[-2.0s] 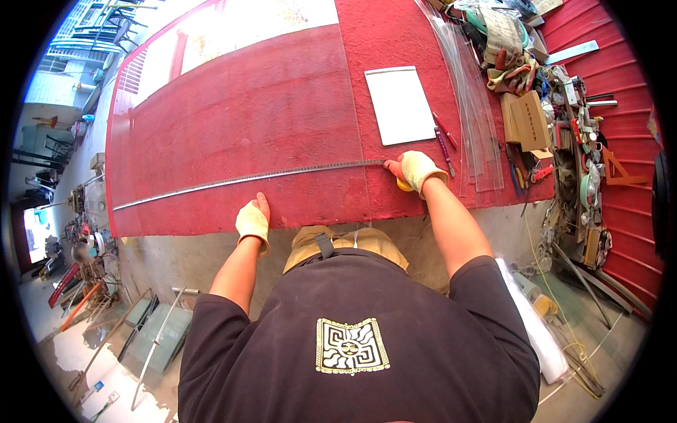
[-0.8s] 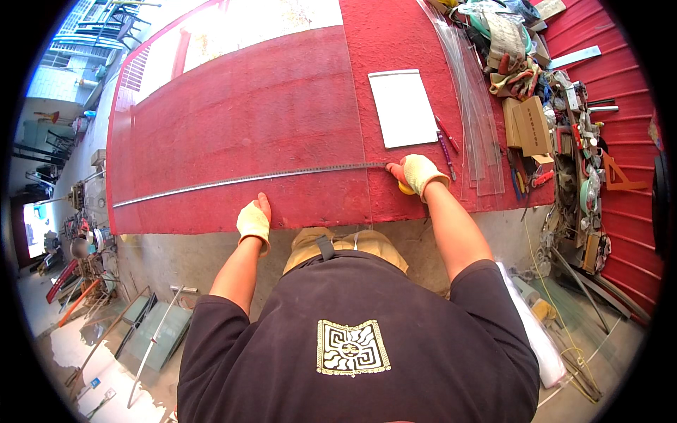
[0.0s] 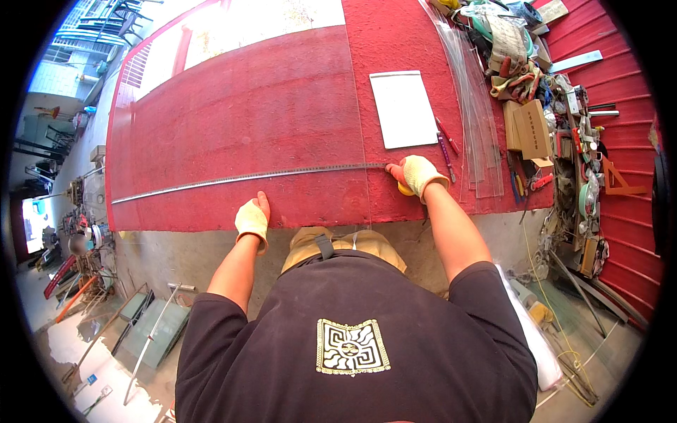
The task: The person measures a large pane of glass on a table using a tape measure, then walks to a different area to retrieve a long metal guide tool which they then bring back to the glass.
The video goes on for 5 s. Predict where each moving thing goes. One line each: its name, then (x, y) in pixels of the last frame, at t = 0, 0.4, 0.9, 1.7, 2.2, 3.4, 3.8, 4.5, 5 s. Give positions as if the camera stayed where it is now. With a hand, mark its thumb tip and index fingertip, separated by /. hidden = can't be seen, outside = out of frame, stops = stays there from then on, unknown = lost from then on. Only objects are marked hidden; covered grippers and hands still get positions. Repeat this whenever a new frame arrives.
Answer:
yellow tape measure: (404, 188) (406, 188) (419, 173) hidden hidden hidden hidden (399, 138) (404, 135)
left hand: (261, 190)/(259, 207) (262, 189)/(260, 205) (284, 207)/(286, 217) (329, 302)/(331, 300) (366, 330)/(364, 328) (417, 307)/(421, 303) (379, 311)/(379, 309) (363, 315)/(368, 308) (356, 319)/(360, 315)
right hand: (390, 165)/(404, 172) (391, 166)/(406, 172) (400, 152)/(412, 160) (378, 136)/(382, 143) (335, 168)/(344, 170) (332, 155)/(341, 156) (343, 139)/(351, 143) (374, 135)/(386, 137) (385, 138)/(397, 131)

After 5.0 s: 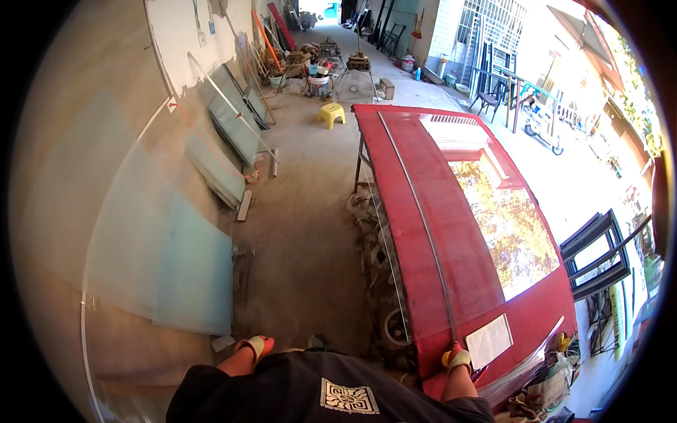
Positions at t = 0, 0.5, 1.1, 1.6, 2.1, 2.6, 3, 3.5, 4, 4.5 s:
yellow tape measure: (447, 358) (444, 361) (438, 362) (434, 361) (437, 379) (417, 351) (415, 356) stops
left hand: (272, 339)/(271, 343) (272, 328)/(271, 330) (295, 322)/(292, 319) (312, 312)/(310, 310) (340, 284)/(336, 287) (340, 292)/(337, 288) (332, 281)/(326, 283) (344, 286)/(337, 288) (336, 290)/(331, 290) (342, 292)/(337, 292)
right hand: (444, 344)/(448, 353) (449, 342)/(450, 353) (448, 342)/(445, 354) (447, 340)/(442, 353) (441, 357)/(436, 363) (422, 329)/(413, 335) (419, 335)/(411, 342) (416, 336)/(406, 343) stops

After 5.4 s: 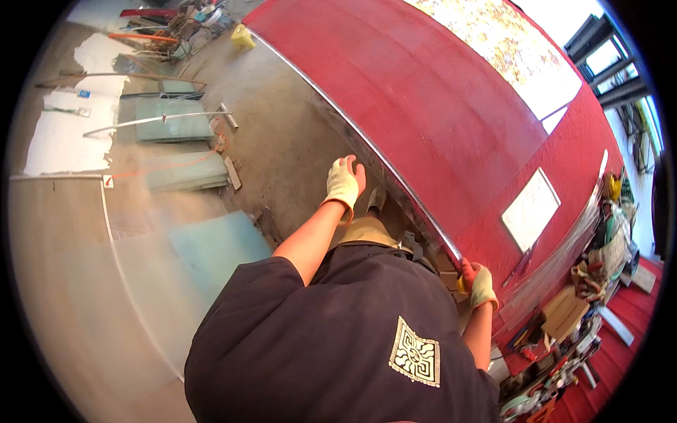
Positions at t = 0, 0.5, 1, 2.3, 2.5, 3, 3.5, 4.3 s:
yellow tape measure: (463, 282) (453, 287) (452, 287) (451, 285) (450, 285) (450, 285) (451, 285) hidden
left hand: (359, 165)/(352, 156) (370, 170)/(362, 153) stops

